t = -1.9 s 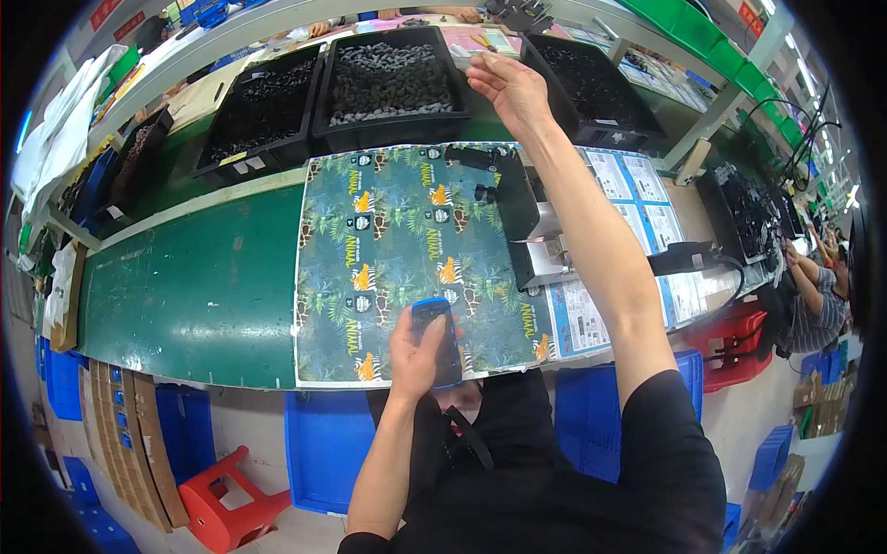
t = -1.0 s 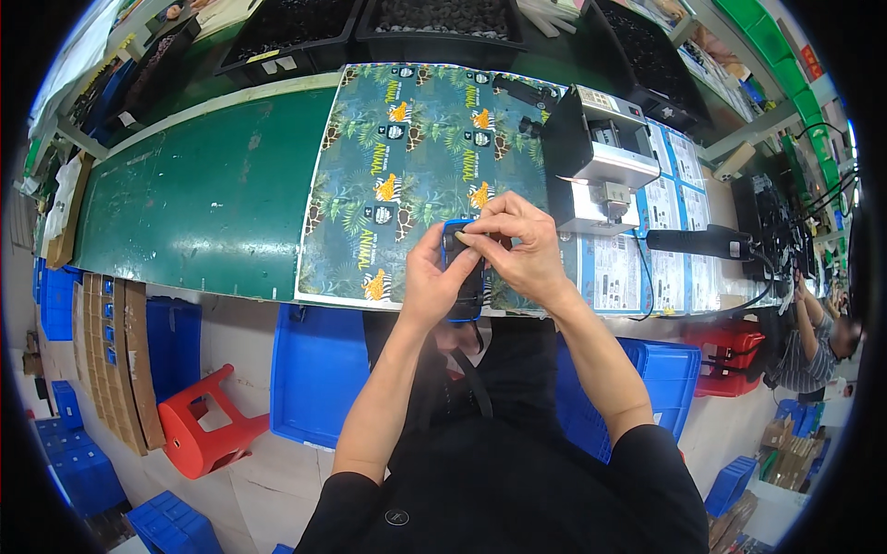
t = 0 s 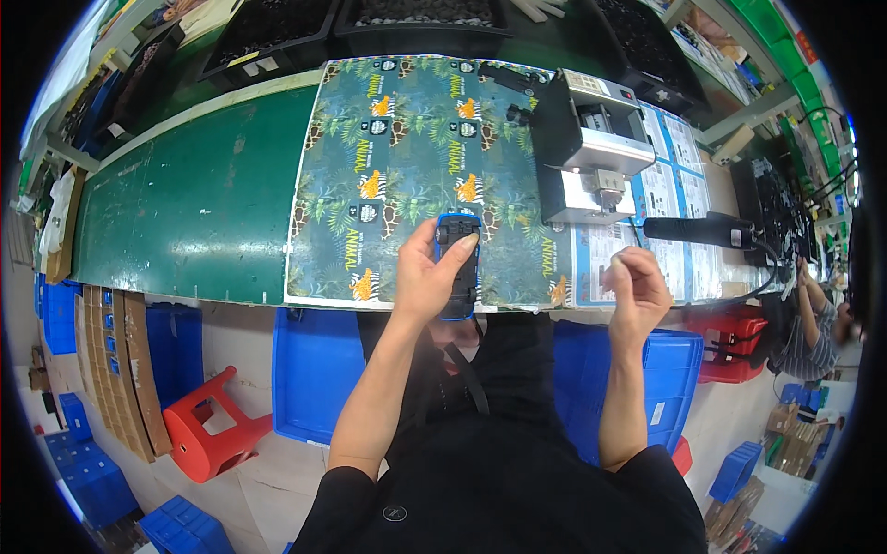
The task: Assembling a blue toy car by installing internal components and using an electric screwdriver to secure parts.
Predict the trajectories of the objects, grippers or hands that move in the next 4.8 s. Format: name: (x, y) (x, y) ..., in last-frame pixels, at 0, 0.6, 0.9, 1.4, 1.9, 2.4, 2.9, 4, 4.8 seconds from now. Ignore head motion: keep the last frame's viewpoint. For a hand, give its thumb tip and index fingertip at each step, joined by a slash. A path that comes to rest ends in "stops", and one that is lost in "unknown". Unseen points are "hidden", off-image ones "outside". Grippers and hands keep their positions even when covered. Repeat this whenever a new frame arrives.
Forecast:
blue toy car: (459, 266) (465, 316) (472, 316) (462, 316) (463, 319) (513, 338) (518, 346) (518, 337) (499, 333)
black electric screwdriver: (699, 231) (699, 231) (699, 231) (695, 210) (695, 208) (670, 316) (667, 342) (665, 316) (673, 332)
left hand: (473, 241)/(467, 228) (477, 278)/(482, 279) (478, 280)/(483, 279) (473, 284)/(477, 284) (474, 286)/(476, 283) (535, 315)/(529, 293) (541, 326)/(541, 306) (543, 316)/(543, 302) (514, 301)/(514, 298)
right hand: (611, 268)/(619, 257) (679, 275)/(677, 269) (683, 280)/(688, 271) (687, 182)/(686, 179) (744, 214)/(692, 177) (719, 373)/(674, 296) (671, 418)/(646, 327) (682, 390)/(635, 301) (703, 410)/(676, 331)

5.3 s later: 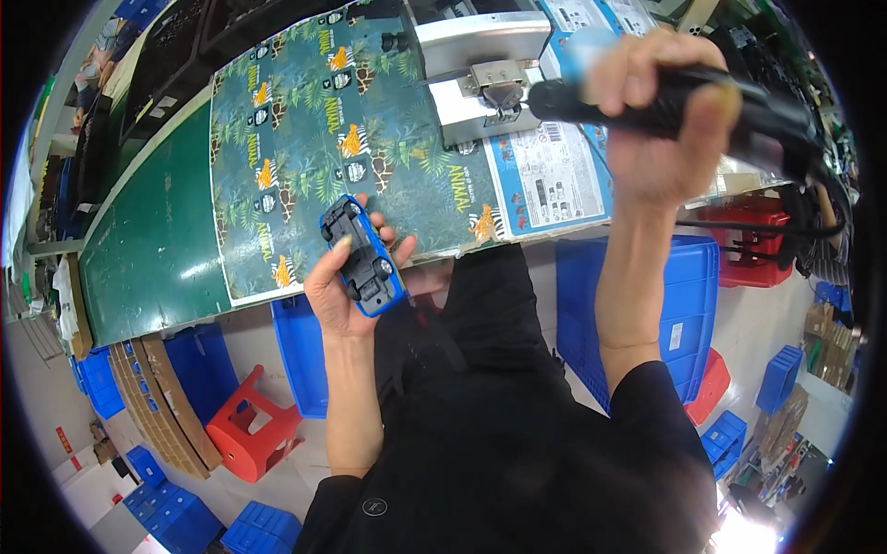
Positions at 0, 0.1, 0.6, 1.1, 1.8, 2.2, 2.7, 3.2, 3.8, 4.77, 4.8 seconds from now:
blue toy car: (363, 256) (364, 248) (385, 231) (406, 221) (419, 218) (415, 218) (399, 222) (304, 188) hidden (79, 333) (79, 333)
black electric screwdriver: (665, 105) (659, 74) (535, 19) (458, 290) (403, 308) (400, 314) (517, 314) (583, 189) (601, 190) stops
left hand: (345, 242)/(367, 199) (361, 238)/(365, 196) (386, 231)/(374, 192) (400, 223)/(384, 187) (415, 222)/(399, 183) (410, 218)/(401, 189) (327, 199)/(375, 179) (294, 220)/(283, 175) unknown
right hand: (740, 132)/(664, 61) (661, 52)/(608, 24) outside/(481, 17) (572, 287)/(494, 232) (492, 385)/(454, 292) (493, 391)/(450, 297) (607, 358)/(542, 274) (574, 180)/(568, 155) (572, 177)/(580, 166) (552, 180)/(570, 163) (551, 180)/(570, 163)

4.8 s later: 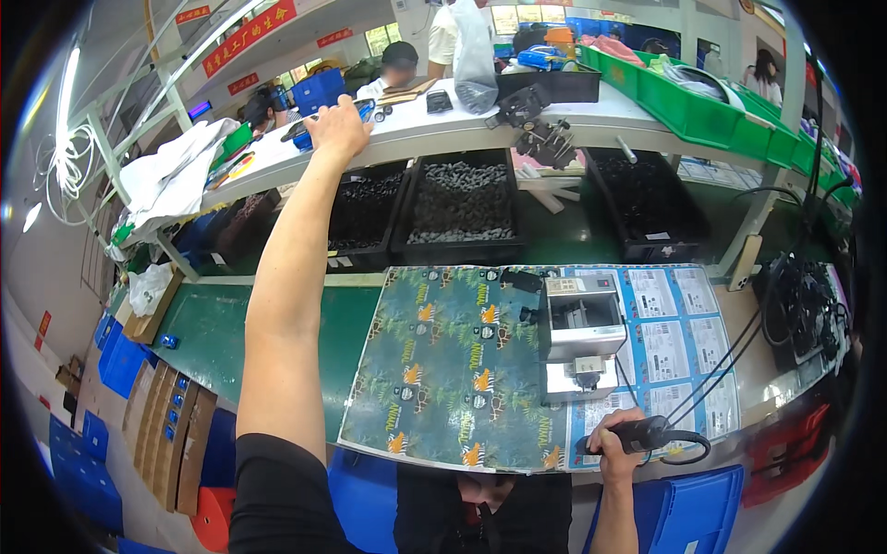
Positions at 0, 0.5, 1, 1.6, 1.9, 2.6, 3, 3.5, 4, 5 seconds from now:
blue toy car: (334, 125) (335, 103) (459, 432) (471, 417) (474, 421) (476, 427) (476, 426) (477, 428) (475, 429) (450, 335)
black electric screwdriver: (629, 436) (631, 435) (634, 412) (606, 394) stops
left hand: (369, 126)/(345, 109) (340, 125)/(313, 116) (457, 452)/(459, 416) (470, 406)/(476, 396) (478, 419)/(474, 399) (482, 428)/(478, 410) (483, 428)/(479, 409) (483, 430)/(479, 409) (483, 431)/(479, 410) (456, 330)/(452, 319)
right hand: (600, 433)/(615, 423) (602, 430)/(616, 421) (619, 398)/(623, 391) (613, 436)/(633, 427) (566, 193)/(556, 192) (564, 163)/(556, 167) (560, 187)/(551, 186) (553, 184)/(546, 180) (550, 200)/(545, 207) (588, 296)/(590, 294)

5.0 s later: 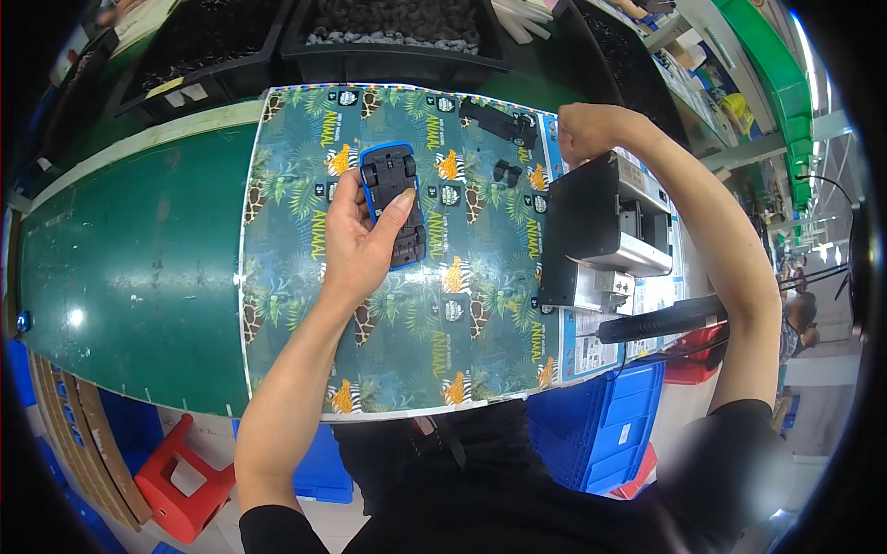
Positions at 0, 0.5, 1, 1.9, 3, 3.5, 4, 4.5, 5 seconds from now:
blue toy car: (394, 205) (393, 207) (390, 209) (389, 207) (387, 207) (388, 207) (389, 206) (409, 224) (415, 232)
left hand: (408, 198)/(392, 176) (410, 201)/(393, 179) (406, 201)/(390, 179) (403, 198)/(387, 176) (396, 195)/(384, 176) (401, 196)/(386, 172) (401, 196)/(387, 172) (425, 219)/(411, 191) (431, 231)/(421, 195)
right hand: (573, 161)/(574, 159) (549, 149)/(549, 147) (528, 121)/(526, 109) (540, 128)/(539, 129) (637, 117)/(635, 118) (628, 10)/(608, 3) (629, 9)/(612, 5) (502, 196)/(492, 198) (444, 196)/(446, 196)

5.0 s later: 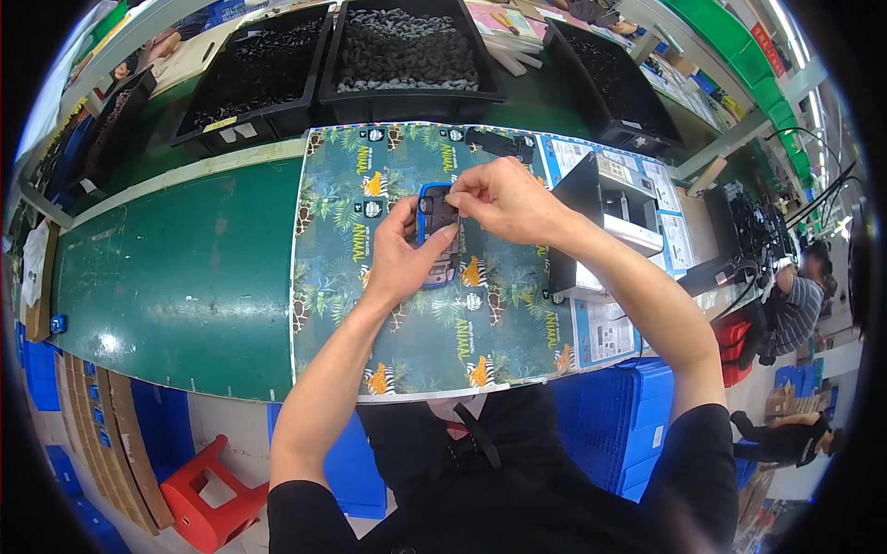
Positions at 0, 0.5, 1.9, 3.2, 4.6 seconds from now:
blue toy car: (438, 235) (441, 236) (450, 249) (448, 249) (426, 239)
left hand: (451, 233)/(441, 206) (456, 236)/(446, 207) (461, 240)/(457, 219) (459, 238)/(455, 221) (433, 219)/(434, 213)
right hand: (458, 202)/(460, 203) (457, 200)/(468, 204) (458, 194)/(469, 207) (461, 194)/(460, 203) (680, 327)/(682, 316)

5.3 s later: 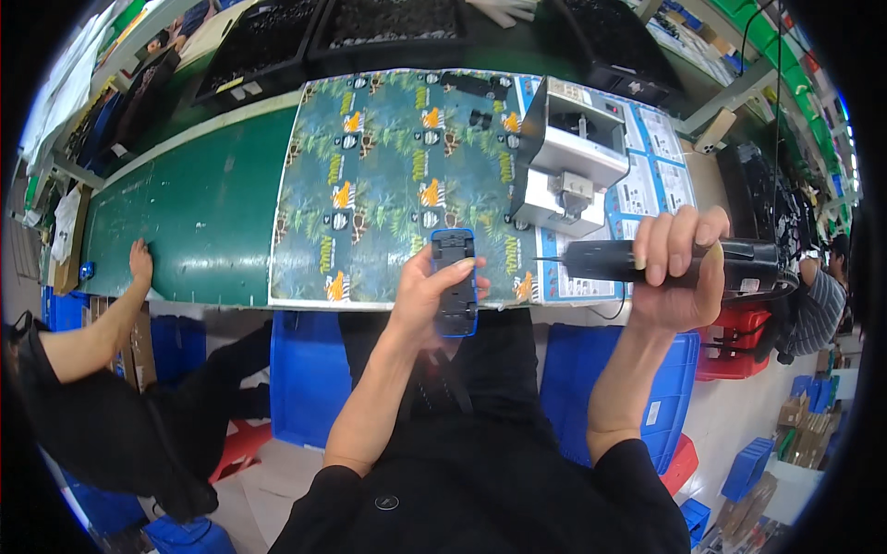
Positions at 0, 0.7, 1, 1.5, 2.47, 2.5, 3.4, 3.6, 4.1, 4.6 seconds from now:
blue toy car: (455, 283) (455, 315) (464, 322) (469, 325) (431, 324) (431, 323) (446, 288) (436, 261) (439, 266) (424, 218)
black electric screwdriver: (672, 263) (591, 299) (596, 313) (600, 317) (582, 362) (581, 361) (635, 329) (671, 231) (651, 193) (704, 194)
left hand: (465, 261)/(465, 249) (481, 298)/(477, 278) (490, 306)/(488, 286) (490, 311)/(488, 293) (449, 310)/(439, 276) (448, 310)/(438, 276) (463, 276)/(457, 248) (442, 242)/(440, 224) (453, 260)/(446, 225) (437, 206)/(435, 194)
right hand: (713, 248)/(706, 244) (532, 293)/(566, 285) (550, 323)/(571, 301) (540, 325)/(569, 305) (571, 411)/(558, 362) (566, 410)/(554, 361) (646, 367)/(630, 327) (663, 204)/(667, 201) (616, 151)/(626, 172) (701, 169)/(697, 173)

